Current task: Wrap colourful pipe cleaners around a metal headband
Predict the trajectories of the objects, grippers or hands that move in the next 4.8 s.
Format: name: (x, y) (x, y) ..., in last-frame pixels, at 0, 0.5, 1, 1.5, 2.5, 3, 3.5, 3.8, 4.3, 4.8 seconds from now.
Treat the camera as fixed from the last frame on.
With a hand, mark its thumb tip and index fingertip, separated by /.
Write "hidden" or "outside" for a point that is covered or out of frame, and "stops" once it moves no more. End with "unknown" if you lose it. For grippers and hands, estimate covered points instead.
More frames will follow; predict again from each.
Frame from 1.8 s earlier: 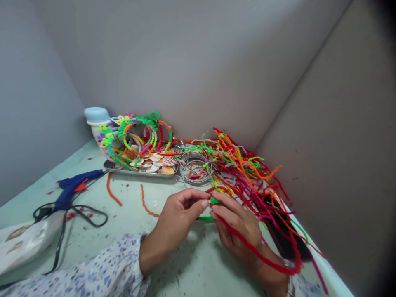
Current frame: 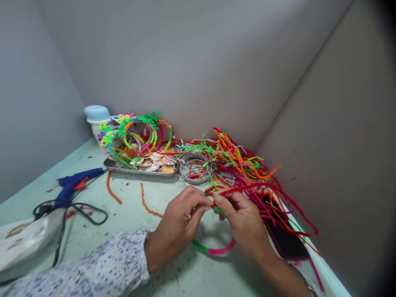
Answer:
metal headband wrapped in green and pink: (214, 234) (216, 236) (214, 238) (212, 238) (210, 228) (210, 226) (212, 220) (212, 213) (213, 207) (207, 202)
long red pipe cleaner: (270, 186) (254, 184) (257, 197) (257, 200) (256, 199) (255, 197) (255, 194) (254, 190) (247, 179) (219, 159)
left hand: (207, 205)/(215, 207) (207, 208)/(216, 208) (203, 213)/(214, 215) (201, 214)/(213, 214) (199, 202)/(206, 200) (202, 203)/(209, 201) (207, 203)/(209, 205) (208, 204)/(209, 200) (210, 216)/(209, 216) (201, 212)/(200, 216)
right hand: (216, 195)/(214, 202) (215, 194)/(213, 204) (210, 202)/(212, 208) (208, 205)/(209, 213) (209, 205)/(207, 202) (211, 205)/(208, 204) (215, 205)/(210, 205) (217, 207)/(213, 202) (215, 211)/(214, 219) (223, 199)/(221, 209)

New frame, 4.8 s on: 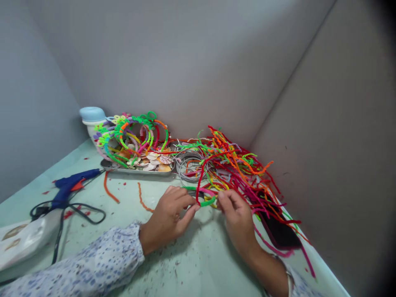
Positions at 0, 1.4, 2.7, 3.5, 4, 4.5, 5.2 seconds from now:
metal headband wrapped in green and pink: (203, 196) (199, 191) (197, 191) (198, 191) (198, 188) (199, 188) (201, 184)
long red pipe cleaner: (213, 155) (214, 158) (212, 161) (209, 165) (207, 169) stops
right hand: (217, 193)/(216, 203) (202, 208)/(202, 205) (203, 204)/(204, 206) (205, 209)/(200, 207) (205, 212)/(200, 210) stops

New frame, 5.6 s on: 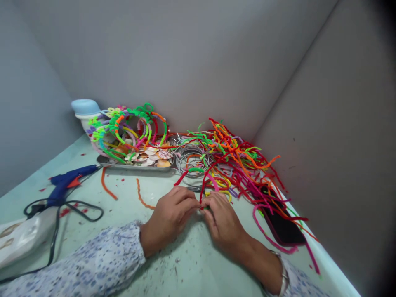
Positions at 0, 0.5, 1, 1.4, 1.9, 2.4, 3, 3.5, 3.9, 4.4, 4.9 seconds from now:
metal headband wrapped in green and pink: (202, 180) (204, 175) (203, 181) (201, 184) (200, 184) (205, 180) (207, 180) stops
long red pipe cleaner: (213, 164) (222, 165) (226, 166) (231, 176) (229, 179) (232, 176) (232, 175) (231, 171) (232, 170) (236, 170) (237, 173)
left hand: (196, 208)/(201, 207) (194, 203)/(197, 196) (200, 207)/(200, 210) (201, 207)/(199, 210) (200, 205)/(197, 211) (201, 206)/(196, 214) (200, 203)/(195, 216) (198, 204)/(194, 214) (197, 204)/(193, 212) (195, 206)/(191, 213) (195, 207)/(190, 214)

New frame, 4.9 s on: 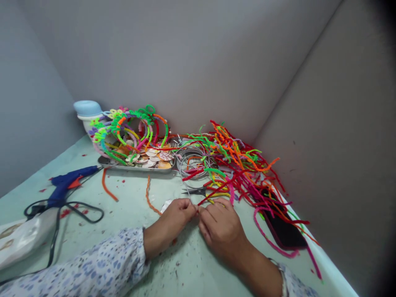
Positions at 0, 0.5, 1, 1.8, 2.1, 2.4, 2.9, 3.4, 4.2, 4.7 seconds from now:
metal headband wrapped in green and pink: (211, 181) (212, 181) (215, 177) (216, 176) (218, 175) (217, 176) (203, 185) (201, 189) stops
long red pipe cleaner: (238, 175) (240, 174) (202, 190) (172, 190) (170, 196) (169, 200) (156, 239) (154, 234) (151, 224) (152, 220)
left hand: (196, 209)/(191, 216) (198, 206)/(192, 215) (196, 209)/(202, 208) (196, 211)/(202, 202) (202, 234)/(208, 232) (199, 217)/(207, 215) (197, 210)/(204, 206) (196, 210)/(201, 210) (199, 211)/(198, 216) (196, 208)/(194, 216)
right hand: (202, 215)/(199, 219) (205, 215)/(201, 218) (211, 206)/(206, 205) (214, 203)/(209, 201) (219, 200)/(213, 197) (219, 202)/(213, 200) (209, 210)/(202, 208) (207, 212)/(202, 210) (206, 215)/(202, 214) (206, 215)/(201, 215)

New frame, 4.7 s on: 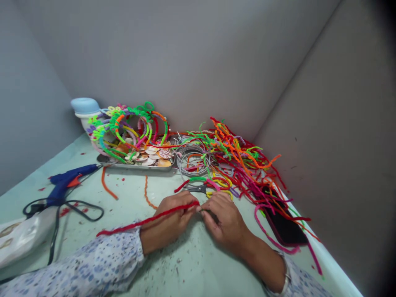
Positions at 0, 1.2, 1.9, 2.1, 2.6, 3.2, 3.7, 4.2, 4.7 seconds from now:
long red pipe cleaner: (152, 219) (151, 212) (158, 195) (158, 195) (157, 185) (155, 185) (149, 171) (145, 178) (169, 164)
left hand: (196, 206)/(194, 214) (196, 204)/(195, 213) (197, 207)/(202, 206) (199, 208)/(204, 207) (198, 208)/(206, 206) (198, 205)/(202, 206) (196, 205)/(199, 208) (197, 206)/(199, 207) (196, 206)/(197, 210)

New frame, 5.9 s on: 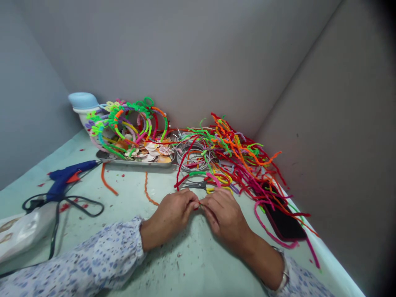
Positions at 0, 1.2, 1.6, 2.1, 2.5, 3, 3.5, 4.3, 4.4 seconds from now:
metal headband wrapped in green and pink: (202, 182) (206, 178) (210, 176) (213, 174) (218, 171) (221, 168) (215, 171) (202, 180) (202, 180)
long red pipe cleaner: (184, 157) (192, 162) (196, 159) (194, 166) (189, 167) (194, 172) (192, 216) (179, 267) (182, 280)
left hand: (196, 202)/(197, 208) (191, 192)/(194, 187) (197, 208)/(199, 205) (197, 204)/(202, 191) (192, 199)/(200, 191) (197, 202)/(200, 180) (208, 221)/(206, 227) (198, 203)/(205, 196) (200, 204)/(205, 198)
right hand: (206, 206)/(200, 207) (213, 198)/(210, 195) (220, 195)/(216, 190) (222, 194)/(218, 189) (227, 187)/(225, 184) (231, 193)/(228, 187) (225, 190)/(223, 186) (211, 203)/(206, 200) (211, 203)/(207, 200)

